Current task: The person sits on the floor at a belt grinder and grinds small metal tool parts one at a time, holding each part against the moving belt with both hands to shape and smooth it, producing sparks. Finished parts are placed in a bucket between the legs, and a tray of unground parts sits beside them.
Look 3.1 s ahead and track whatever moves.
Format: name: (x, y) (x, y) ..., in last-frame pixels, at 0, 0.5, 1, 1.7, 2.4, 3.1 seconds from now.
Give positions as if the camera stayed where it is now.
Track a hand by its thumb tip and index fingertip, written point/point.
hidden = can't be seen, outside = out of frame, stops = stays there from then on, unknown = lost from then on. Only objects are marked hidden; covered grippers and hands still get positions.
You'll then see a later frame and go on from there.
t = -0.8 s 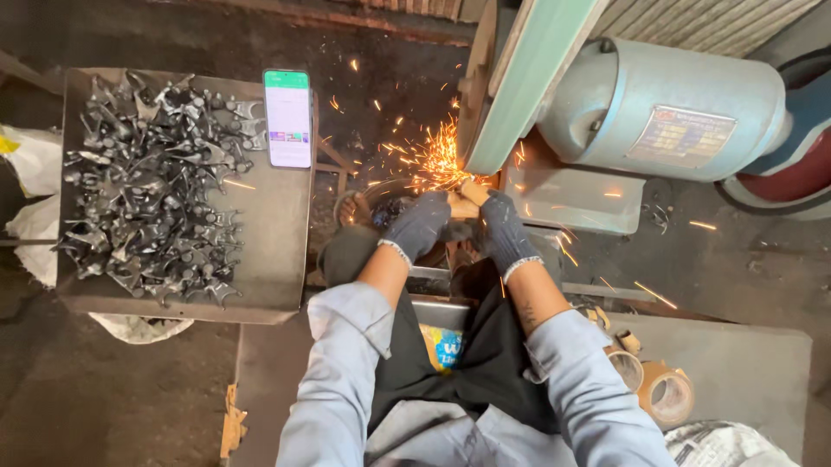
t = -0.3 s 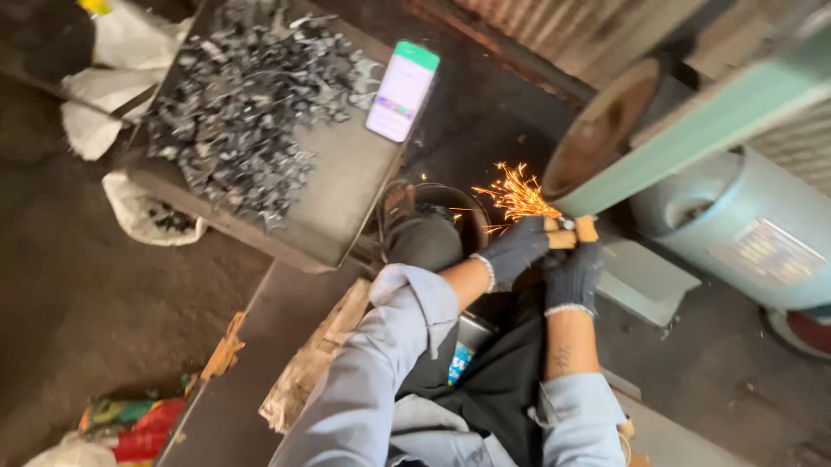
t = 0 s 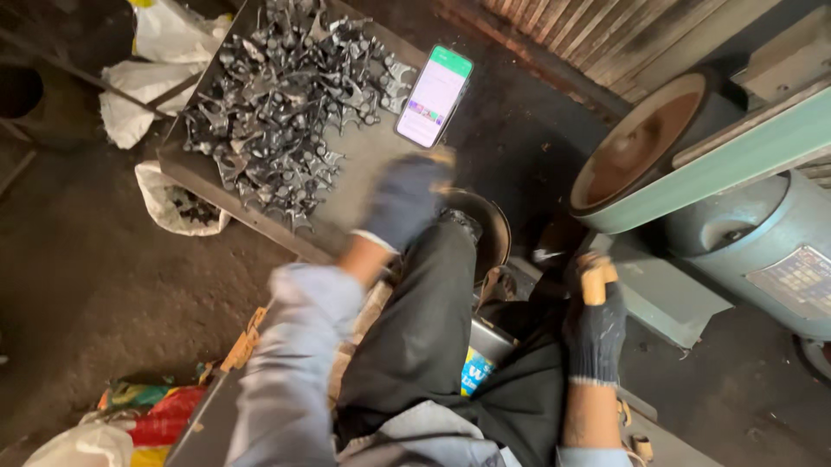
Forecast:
small forked metal part: hidden (358, 130) (429, 191) (527, 273) (544, 216) (583, 231)
left hand: (443, 185)/(447, 170) (369, 148)/(367, 148) (379, 170)/(390, 155) (517, 297)/(514, 280) (544, 221)/(532, 224) (590, 236)/(592, 233)
right hand: (596, 265)/(587, 254) (480, 291)/(481, 276) (468, 301)/(476, 285) (530, 278)/(522, 267) (555, 214)/(535, 209) (591, 240)/(583, 232)

